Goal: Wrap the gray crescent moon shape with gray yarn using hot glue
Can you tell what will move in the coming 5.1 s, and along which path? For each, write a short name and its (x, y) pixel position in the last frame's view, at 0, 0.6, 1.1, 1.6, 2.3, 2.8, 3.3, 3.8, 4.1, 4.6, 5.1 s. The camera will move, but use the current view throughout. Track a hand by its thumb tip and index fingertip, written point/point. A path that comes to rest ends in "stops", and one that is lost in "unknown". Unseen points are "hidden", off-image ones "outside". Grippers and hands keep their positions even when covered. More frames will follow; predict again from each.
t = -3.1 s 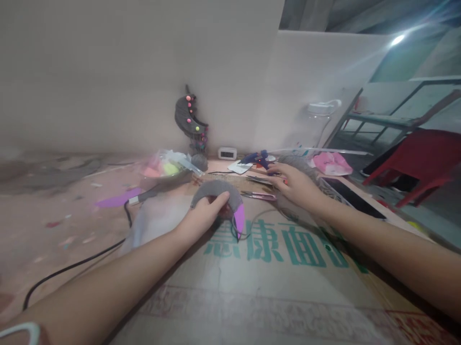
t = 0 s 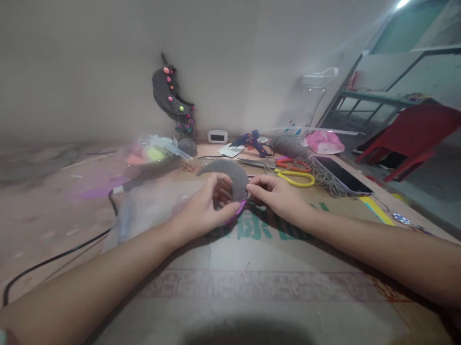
left hand: (239, 203)/(233, 191) (237, 204)/(237, 190) (236, 203)/(235, 191) (234, 200)/(234, 189) (242, 210)/(236, 191) (234, 202)/(233, 187) (231, 191)/(228, 187) (230, 201)/(235, 190) (230, 201)/(235, 190) (224, 184)/(227, 194) (225, 184)/(228, 195)
right hand: (245, 187)/(248, 195) (241, 192)/(245, 200) (241, 192)/(244, 199) (240, 197)/(241, 200) (239, 195)/(245, 204) (243, 188)/(251, 197) stops

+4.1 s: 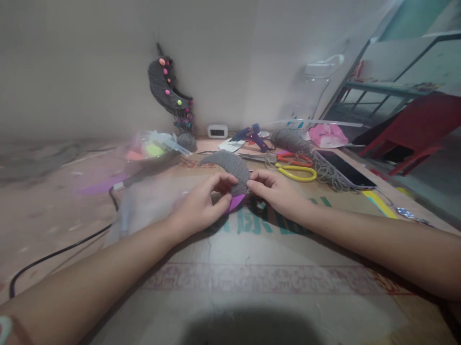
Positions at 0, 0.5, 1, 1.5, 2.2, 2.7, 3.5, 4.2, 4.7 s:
purple crescent moon wrapped in gray yarn: (234, 166) (234, 167) (234, 167) (230, 167) (228, 169) (228, 169) (230, 169) (238, 182) (220, 168)
left hand: (230, 196)/(235, 185) (223, 179)/(227, 189) (225, 179)/(228, 190) (229, 180)/(223, 192) (230, 182)/(224, 193) (228, 181)/(221, 193) (230, 182)/(224, 193) (237, 194)/(235, 203) (223, 176)/(221, 190)
right hand: (245, 183)/(252, 190) (246, 183)/(251, 189) (245, 184)/(251, 190) (241, 188)/(243, 194) (237, 198)/(237, 200) (240, 189)/(238, 194) (243, 186)/(245, 192) (238, 197)/(246, 189) (251, 177)/(249, 167)

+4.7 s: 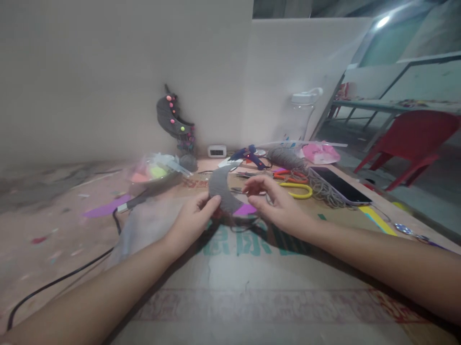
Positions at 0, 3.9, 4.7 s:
purple crescent moon wrapped in gray yarn: (219, 189) (211, 185) (210, 185)
blue hot glue gun: (248, 153) (263, 209) (265, 208)
left hand: (222, 197)/(219, 210) (218, 191)/(217, 198) (218, 191)/(216, 198)
right hand: (248, 197)/(245, 188) (255, 212)/(262, 213) (256, 215)/(265, 215)

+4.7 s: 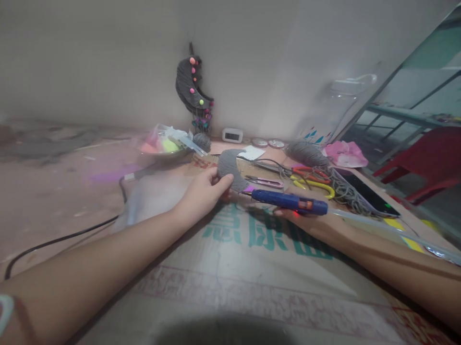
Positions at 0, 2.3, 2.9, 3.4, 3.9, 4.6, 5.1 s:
blue hot glue gun: (288, 202) hidden (338, 152) (266, 140) hidden hidden (265, 141)

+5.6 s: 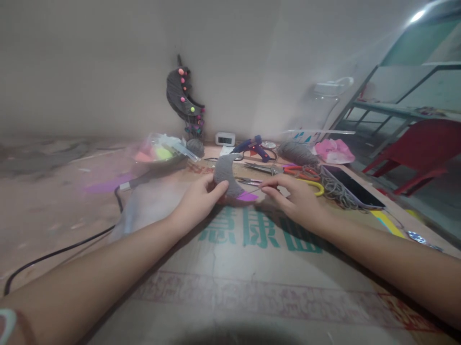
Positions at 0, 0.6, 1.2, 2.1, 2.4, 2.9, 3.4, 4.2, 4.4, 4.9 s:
purple crescent moon wrapped in gray yarn: (224, 173) (224, 174) (228, 178) (218, 172) (213, 166) (216, 171) (216, 163) (226, 177) (225, 176) (232, 176)
left hand: (230, 183)/(226, 192) (230, 182)/(227, 191) (233, 186)/(228, 195) (233, 186)/(225, 197) (230, 179)/(223, 192) (233, 183)/(226, 194) (234, 184)/(228, 195) (236, 191)/(233, 198) (235, 188)/(228, 203) (242, 197)/(239, 178)
right hand: (264, 188)/(260, 190) (260, 193)/(250, 175) (254, 196)/(255, 200) (264, 179)/(266, 190) (239, 233)/(240, 202) (243, 220)/(249, 219) (237, 206)/(235, 206) (255, 189)/(255, 195) (257, 186)/(257, 192) (254, 190)/(254, 198)

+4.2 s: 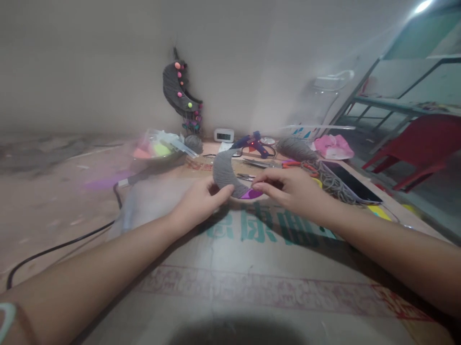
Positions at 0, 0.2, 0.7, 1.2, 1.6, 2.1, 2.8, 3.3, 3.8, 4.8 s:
purple crescent moon wrapped in gray yarn: (223, 172) (223, 171) (230, 172) (231, 174) (231, 171) (231, 171) (231, 173) (230, 170) (242, 169) (236, 166)
left hand: (234, 186)/(231, 194) (233, 184)/(226, 198) (240, 192)/(236, 173) (239, 199)/(236, 187) (238, 197)/(235, 184) (242, 194)/(235, 183) (223, 173)/(234, 187) (219, 173)/(236, 177) (225, 179)/(227, 175) (231, 182)/(234, 184)
right hand: (253, 184)/(253, 190) (255, 181)/(255, 188) (252, 186)/(252, 193) (251, 190)/(253, 200) (254, 189)/(255, 196) (254, 187)/(255, 193) (259, 183)/(252, 175) (246, 199)/(249, 207) (252, 189)/(254, 199) (253, 187)/(251, 181)

